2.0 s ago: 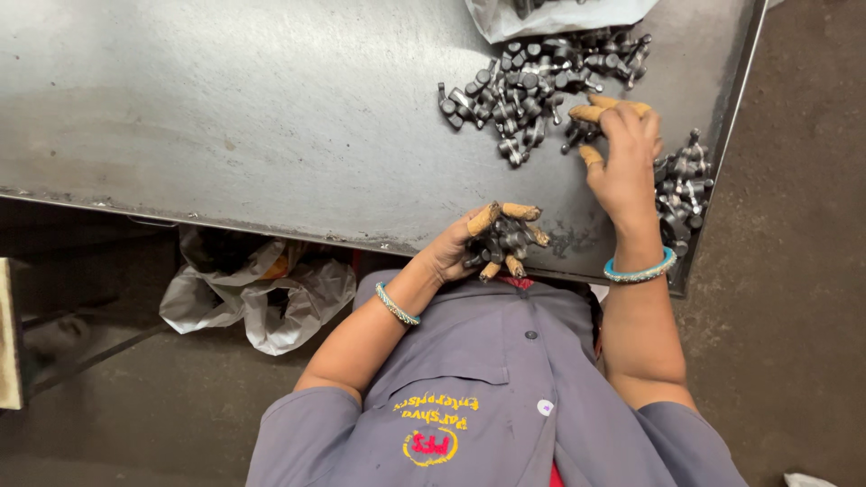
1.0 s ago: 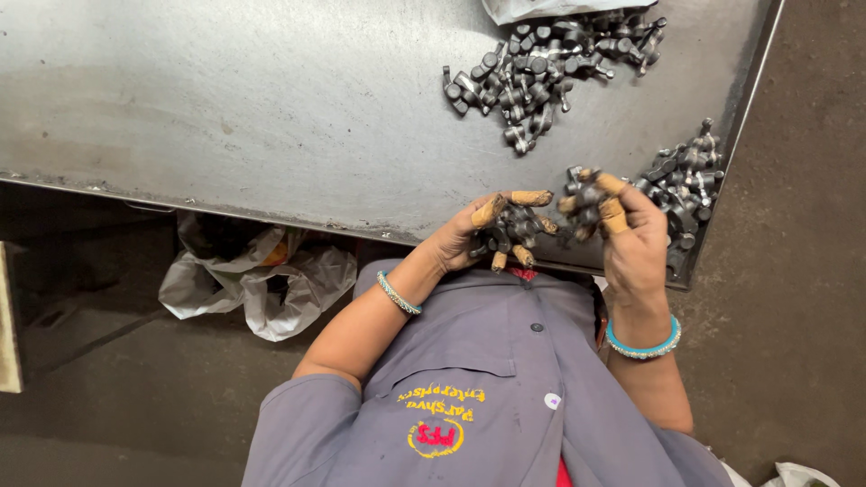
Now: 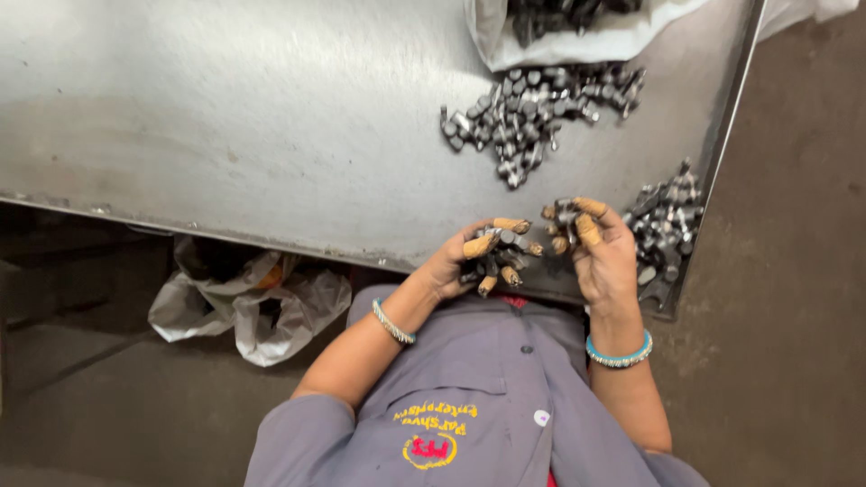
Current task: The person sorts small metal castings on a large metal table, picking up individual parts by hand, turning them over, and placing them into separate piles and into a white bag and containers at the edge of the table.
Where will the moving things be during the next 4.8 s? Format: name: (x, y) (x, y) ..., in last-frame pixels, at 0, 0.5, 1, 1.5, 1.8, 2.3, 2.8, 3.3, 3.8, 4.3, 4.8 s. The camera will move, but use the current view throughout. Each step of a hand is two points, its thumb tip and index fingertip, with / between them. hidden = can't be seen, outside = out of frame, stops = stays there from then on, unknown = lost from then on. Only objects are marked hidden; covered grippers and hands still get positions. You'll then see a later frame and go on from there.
pile of small metal castings: (525, 115) (525, 115) (528, 115) (514, 143) (501, 165) (504, 159) (500, 152) stops
handful of metal castings: (495, 257) outside hidden hidden hidden hidden hidden hidden hidden hidden hidden
small metal rocker arm: (566, 221) outside hidden hidden hidden hidden hidden hidden hidden hidden hidden
handful of metal castings: hidden hidden hidden hidden hidden hidden (477, 226) (505, 259) (501, 255) (507, 262) (507, 258)
small metal rocker arm: hidden hidden hidden hidden hidden (553, 228) (539, 228) (565, 222) (571, 234) hidden hidden
small metal rocker arm: hidden hidden hidden hidden hidden (554, 193) (554, 193) (554, 193) (554, 193) (555, 192) (561, 220)
left hand: (492, 234)/(521, 223) outside (512, 149)/(491, 98) (497, 207)/(482, 110) (485, 218)/(475, 127) (479, 219)/(470, 137) (503, 219)/(495, 191) (508, 229)/(521, 237) (517, 247)/(532, 234) (513, 234)/(527, 250) (514, 234)/(534, 240)
right hand: (582, 218)/(577, 207) (647, 3)/outside (567, 78)/(632, 17) (539, 157)/(566, 108) (555, 191)/(553, 157) (531, 240)/(533, 219) (534, 242)/(544, 223) (539, 227)/(582, 204) (587, 234)/(585, 221) (562, 207)/(577, 191) (577, 226)/(582, 217)

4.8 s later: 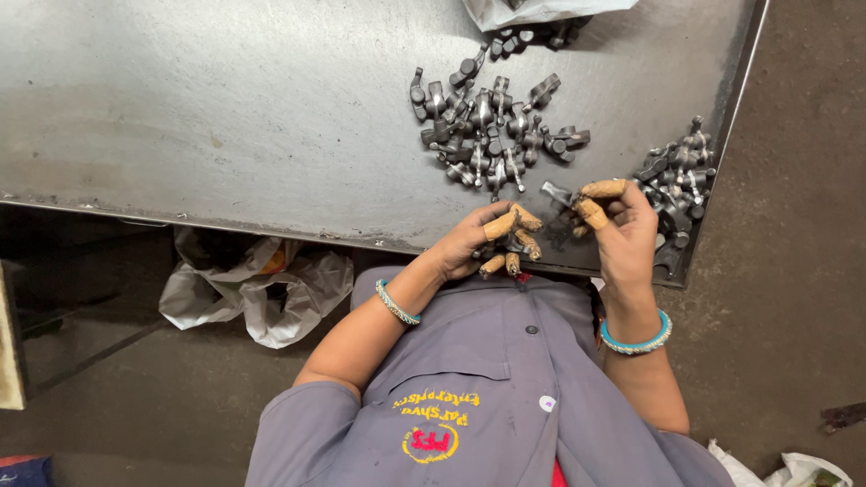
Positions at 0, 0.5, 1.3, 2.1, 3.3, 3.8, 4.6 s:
white woven sack of castings: (544, 9) (544, 9) (544, 9) (544, 9) (544, 9) (544, 9) outside
small metal rocker arm: (572, 138) (572, 138) (572, 138) (585, 179) hidden hidden hidden
left hand: (512, 217)/(534, 220) (497, 196)/(528, 227) (496, 195)/(538, 206) (497, 204)/(535, 215) outside (465, 20)/(423, 7) (445, 10)/(438, 8)
right hand: (581, 204)/(585, 194) (545, 178)/(564, 147) (557, 183)/(563, 162) (604, 175)/(588, 166) (558, 217)/(569, 209) (622, 18)/(653, 8) outside/(594, 26)

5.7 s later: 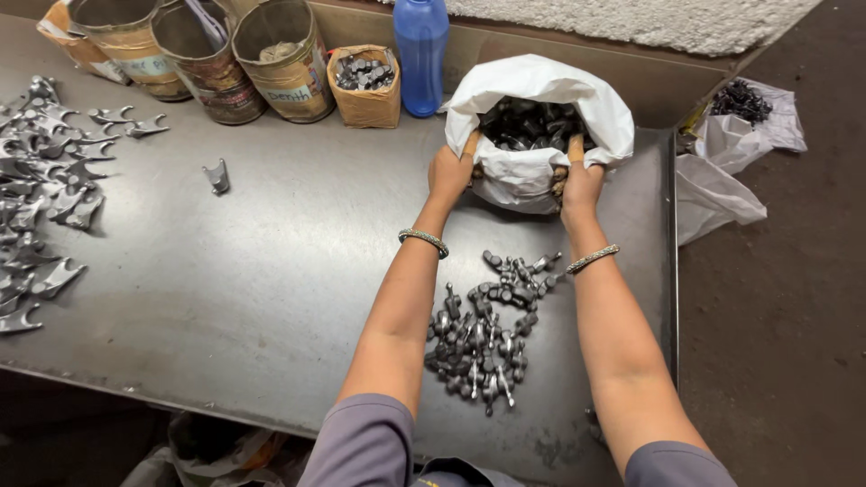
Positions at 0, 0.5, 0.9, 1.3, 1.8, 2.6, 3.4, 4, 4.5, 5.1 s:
white woven sack of castings: (537, 133) (517, 199) (526, 282) stops
handful of metal castings: hidden hidden hidden hidden hidden (458, 380) (501, 428) (494, 424) (499, 438) (490, 435)
small metal rocker arm: hidden hidden hidden hidden hidden hidden (529, 332) (566, 425) (520, 437) hidden
small metal rocker arm: hidden hidden hidden hidden hidden hidden hidden (546, 366) (546, 366) (555, 397)
left hand: (491, 109)/(472, 148) (487, 219)/(466, 217) (521, 325)/(514, 247) (445, 417)/(430, 345) (476, 408)/(437, 333) (489, 382)/(470, 353) (529, 432)/(527, 426) (515, 414)/(522, 415) (496, 406)/(518, 416) (495, 419)/(511, 428)
right hand: (576, 107)/(565, 142) (543, 221)/(560, 223) (511, 288)/(513, 262) (550, 425)/(554, 393) (513, 391)/(527, 359) (567, 412)/(553, 385) (519, 340)/(527, 318) (572, 441)/(588, 408) (552, 460)/(538, 431) (552, 410)/(571, 387)

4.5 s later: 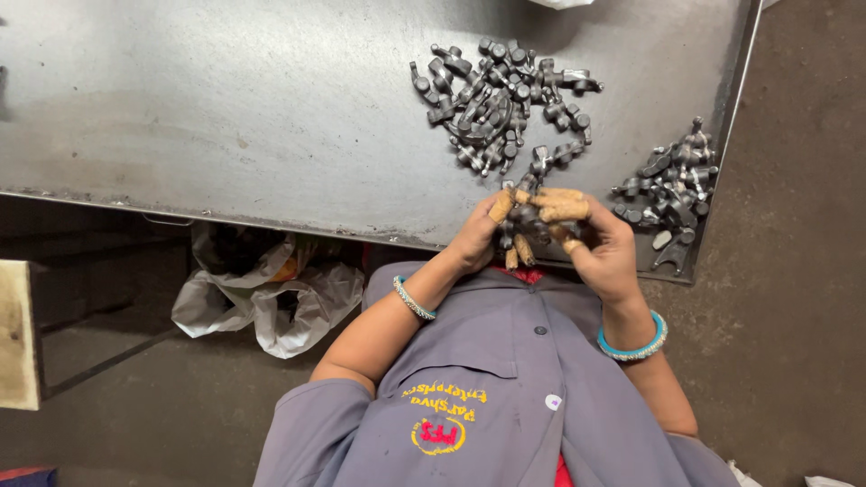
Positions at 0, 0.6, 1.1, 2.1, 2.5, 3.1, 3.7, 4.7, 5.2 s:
small metal rocker arm: (567, 152) (574, 182) hidden hidden hidden hidden hidden hidden hidden
small metal rocker arm: (541, 161) (541, 161) (538, 168) (554, 210) (520, 201) hidden hidden hidden hidden
small metal rocker arm: hidden hidden hidden hidden hidden (560, 197) (562, 209) (570, 237) (571, 223)
left hand: (512, 198)/(533, 207) (510, 209)/(526, 218) (504, 197)/(535, 212) (505, 202)/(537, 198) (488, 209)/(518, 220) (498, 208)/(521, 199) (515, 221)/(529, 192) unknown
right hand: (568, 238)/(556, 211) (569, 196)/(592, 171) (565, 186)/(548, 167) (572, 207)/(560, 185) (540, 205)/(527, 180) (577, 203)/(572, 185) (575, 207)/(556, 193) (599, 235)/(577, 220) (592, 224)/(568, 208)

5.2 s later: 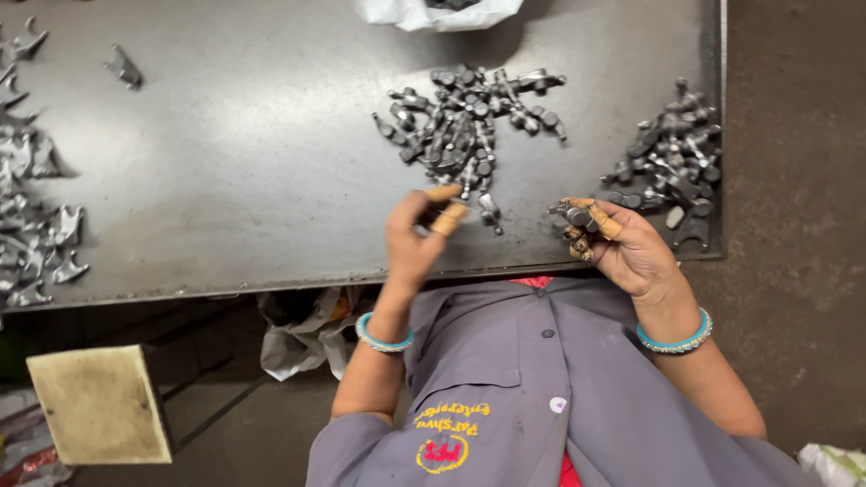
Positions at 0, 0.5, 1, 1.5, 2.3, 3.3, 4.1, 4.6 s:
pile of small metal castings: (460, 129) (460, 129) (460, 129) (460, 129) (388, 210) (499, 128) (495, 122) (495, 122)
small metal rocker arm: (575, 216) (503, 219) (213, 319) outside hidden hidden hidden hidden
small metal rocker arm: hidden hidden hidden hidden hidden (537, 198) (560, 218) (555, 221)
left hand: (462, 207)/(453, 189) (490, 216)/(491, 212) (200, 309)/(210, 304) outside (373, 256)/(327, 180) (504, 212)/(470, 159) (536, 219)/(534, 194) (526, 219)/(526, 206)
right hand: (596, 213)/(569, 200) (540, 216)/(542, 201) (379, 341)/(382, 334) (364, 324)/(366, 317) (397, 288)/(398, 278) (534, 211)/(542, 187) (576, 204)/(564, 202) (572, 212)/(567, 216)

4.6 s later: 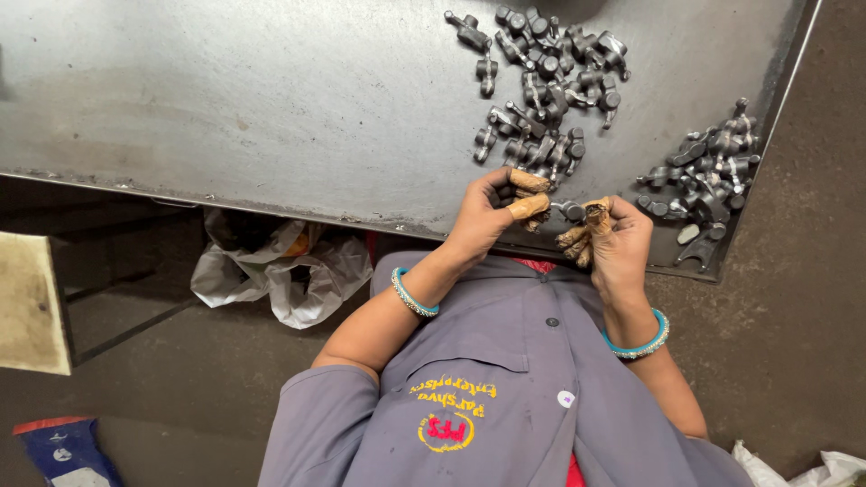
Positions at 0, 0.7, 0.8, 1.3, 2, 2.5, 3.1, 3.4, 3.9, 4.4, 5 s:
small metal rocker arm: (570, 211) (533, 197) (488, 168) (289, 58) hidden hidden hidden hidden hidden hidden hidden
small metal rocker arm: hidden hidden hidden (542, 171) (540, 175) (553, 217) (592, 201) (588, 201) (577, 173) (591, 210) (510, 202)
small metal rocker arm: hidden hidden hidden hidden hidden (484, 145) (496, 150) (489, 181) (490, 203) (490, 214) (489, 218)
left hand: (539, 201)/(541, 187) (518, 198)/(514, 189) (487, 171)/(482, 163) (285, 27)/(277, 36) (393, 38)/outside (483, 189)/(467, 117) (501, 181)/(494, 128) (518, 183)/(508, 161) (496, 166)/(514, 174) (501, 176)/(516, 178) (499, 160)/(525, 185)
right hand: (595, 206)/(583, 208) (556, 209)/(563, 199) (552, 202)/(565, 181) (543, 178)/(545, 149) (544, 184)/(549, 153) (560, 233)/(573, 210) (604, 207)/(600, 186) (600, 202)/(586, 186) (577, 185)/(579, 144) (606, 200)/(599, 186) (574, 184)/(582, 157)

